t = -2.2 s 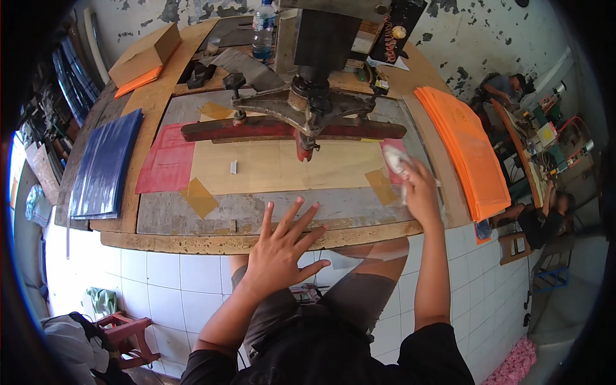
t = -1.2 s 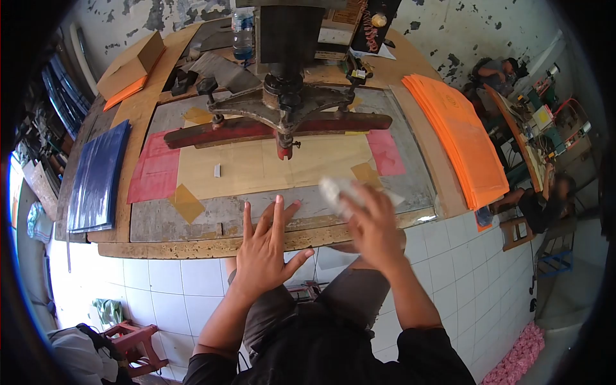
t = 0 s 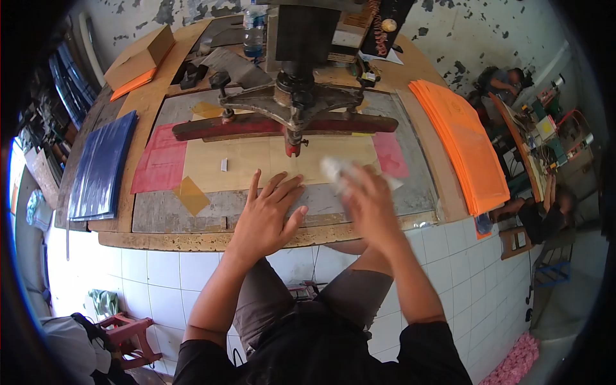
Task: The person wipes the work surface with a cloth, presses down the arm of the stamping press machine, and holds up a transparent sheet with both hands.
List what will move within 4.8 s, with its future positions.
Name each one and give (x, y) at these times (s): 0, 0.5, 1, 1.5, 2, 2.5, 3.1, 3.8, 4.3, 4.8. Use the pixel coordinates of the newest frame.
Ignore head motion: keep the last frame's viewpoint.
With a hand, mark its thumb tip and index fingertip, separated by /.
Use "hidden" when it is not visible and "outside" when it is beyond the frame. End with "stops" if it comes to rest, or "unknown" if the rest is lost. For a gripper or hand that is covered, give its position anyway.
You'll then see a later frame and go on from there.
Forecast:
white cloth: (342, 174) (336, 178) (319, 194) (333, 170) (386, 180) (417, 195) (394, 202) (333, 232) (328, 237) (374, 211)
left hand: (300, 211)/(300, 189) (303, 206)/(295, 165) (299, 204)/(287, 162) (303, 205)/(296, 175) (307, 211)/(305, 196) (309, 211)/(308, 195) (311, 217)/(308, 191) (312, 224)/(313, 208) (309, 222)/(311, 203) (314, 222)/(312, 203)
right hand: (344, 198)/(342, 177) (341, 201)/(337, 181) (321, 217)/(317, 203) (338, 193)/(332, 176) (386, 197)/(385, 178) (417, 208)/(420, 195) (391, 219)/(396, 201) (333, 258)/(324, 242) (313, 257)/(303, 244) (370, 227)/(373, 211)

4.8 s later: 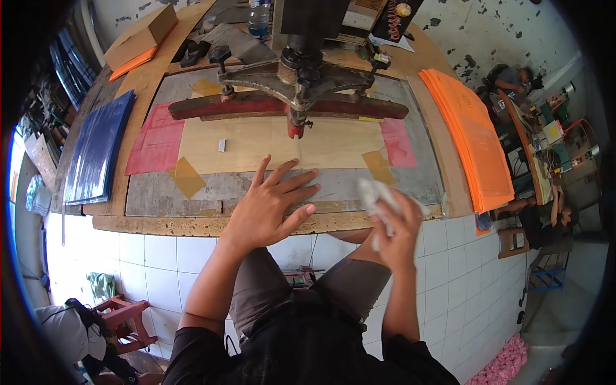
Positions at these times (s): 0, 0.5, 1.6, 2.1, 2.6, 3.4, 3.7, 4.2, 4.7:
white cloth: (377, 200) (413, 184) (335, 222) (451, 167) (449, 173) stops
transparent plastic sheet: (329, 193) (334, 195) (335, 204) (334, 209) (335, 323) (300, 205) (288, 175) stops
left hand: (315, 210)/(314, 189) (311, 207)/(315, 189) (311, 212)/(308, 190) (318, 247)/(318, 230) (307, 327)/(306, 335) (256, 203)/(258, 182) (246, 183)/(248, 162) (241, 170)/(245, 150) (238, 166)/(241, 148)
right hand: (373, 217)/(377, 201) (413, 197)/(417, 183) (341, 252)/(332, 235) (428, 203)/(442, 172) (385, 306)/(382, 294) (356, 195)/(356, 170) (346, 159)/(344, 144) stops

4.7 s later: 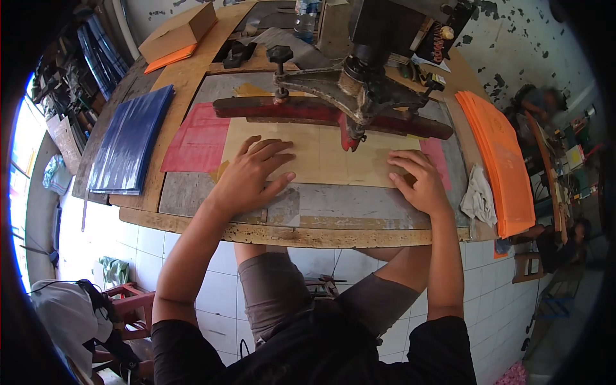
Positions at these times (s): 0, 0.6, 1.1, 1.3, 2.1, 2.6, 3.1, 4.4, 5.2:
left hand: (287, 176)/(290, 157) (286, 174)/(291, 158) (287, 174)/(289, 157) (290, 174)/(289, 158) (287, 172)/(291, 155) (287, 171)/(290, 154) (284, 175)/(286, 154) (242, 246)/(219, 222) (243, 245)/(219, 222)
right hand: (393, 177)/(392, 162) (393, 176)/(391, 162) (393, 177)/(391, 161) (394, 176)/(391, 160) (394, 177)/(391, 160) (394, 175)/(393, 158) (394, 176)/(393, 159) (437, 191)/(434, 194) (443, 195)/(439, 202)

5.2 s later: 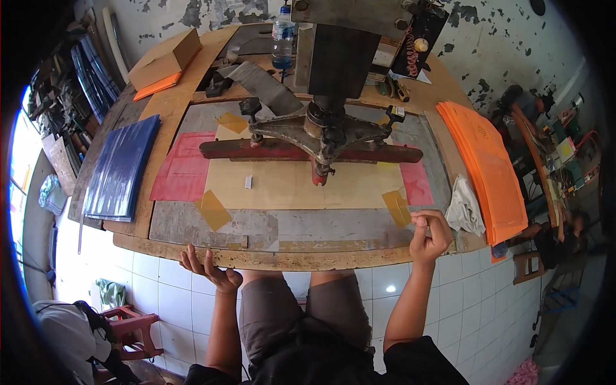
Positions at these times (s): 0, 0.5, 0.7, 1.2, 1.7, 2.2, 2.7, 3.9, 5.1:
transparent plastic sheet: (313, 218) (313, 219) (313, 219) (314, 219) (314, 219) (314, 218) (315, 219) (311, 204) (316, 213)
left hand: (229, 270)/(206, 250) (228, 270)/(206, 250) (228, 270)/(206, 250) (228, 270)/(207, 250) (228, 270)/(207, 249) (228, 269)/(207, 250) (228, 269)/(207, 249) (253, 166)/(253, 146) (279, 196)/(280, 173)
right hand: (419, 214)/(416, 221) (418, 214)/(416, 220) (419, 214)/(416, 220) (419, 213)/(416, 220) (420, 213)/(417, 220) (421, 213)/(417, 221) (418, 210)/(416, 218) (369, 170)/(376, 149) (361, 190)/(356, 172)

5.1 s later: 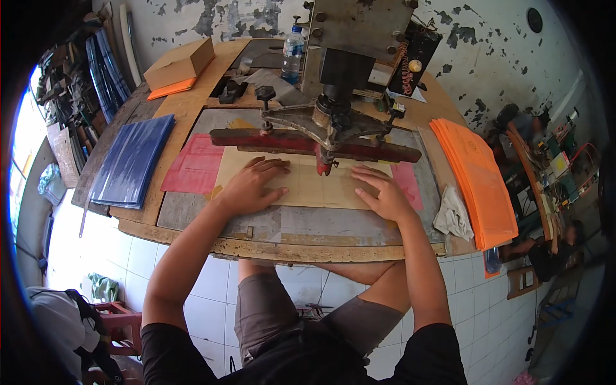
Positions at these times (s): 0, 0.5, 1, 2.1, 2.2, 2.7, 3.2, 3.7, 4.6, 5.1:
left hand: (284, 192)/(285, 172) (273, 181)/(274, 173) (276, 183)/(278, 169) (279, 201)/(281, 193) (279, 202)/(281, 192) (280, 197)/(281, 185) (280, 197)/(281, 184) (280, 196)/(281, 184) (262, 196)/(259, 190) (224, 259)/(205, 236)
right hand: (357, 192)/(353, 176) (368, 183)/(367, 177) (362, 188)/(359, 172) (361, 195)/(363, 193) (361, 194)/(363, 192) (362, 191)/(362, 185) (362, 191)/(362, 185) (363, 191)/(363, 185) (374, 204)/(374, 199) (404, 220)/(404, 216)

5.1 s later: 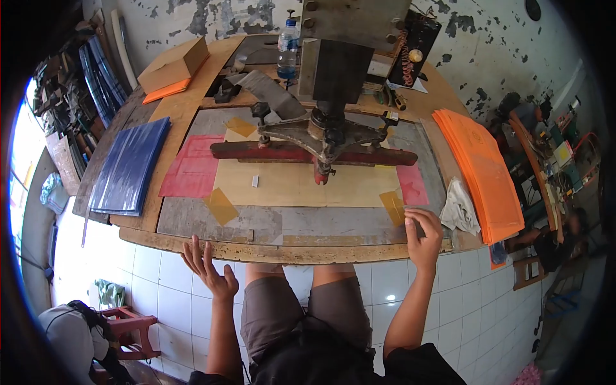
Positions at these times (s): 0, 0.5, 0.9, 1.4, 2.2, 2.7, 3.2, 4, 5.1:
left hand: (226, 264)/(205, 242) (227, 263)/(205, 245) (227, 263)/(206, 245) (228, 262)/(207, 244) (228, 261)/(208, 244) (228, 259)/(208, 243) (228, 257)/(209, 242) (250, 257)/(246, 238) (301, 260)/(285, 241)
right hand: (408, 219)/(408, 214) (410, 218)/(410, 215) (410, 218)/(410, 216) (411, 218)/(411, 215) (407, 221)/(409, 216) (353, 266)/(350, 248) (367, 256)/(353, 240) (372, 313)/(367, 297) (378, 131)/(372, 132)

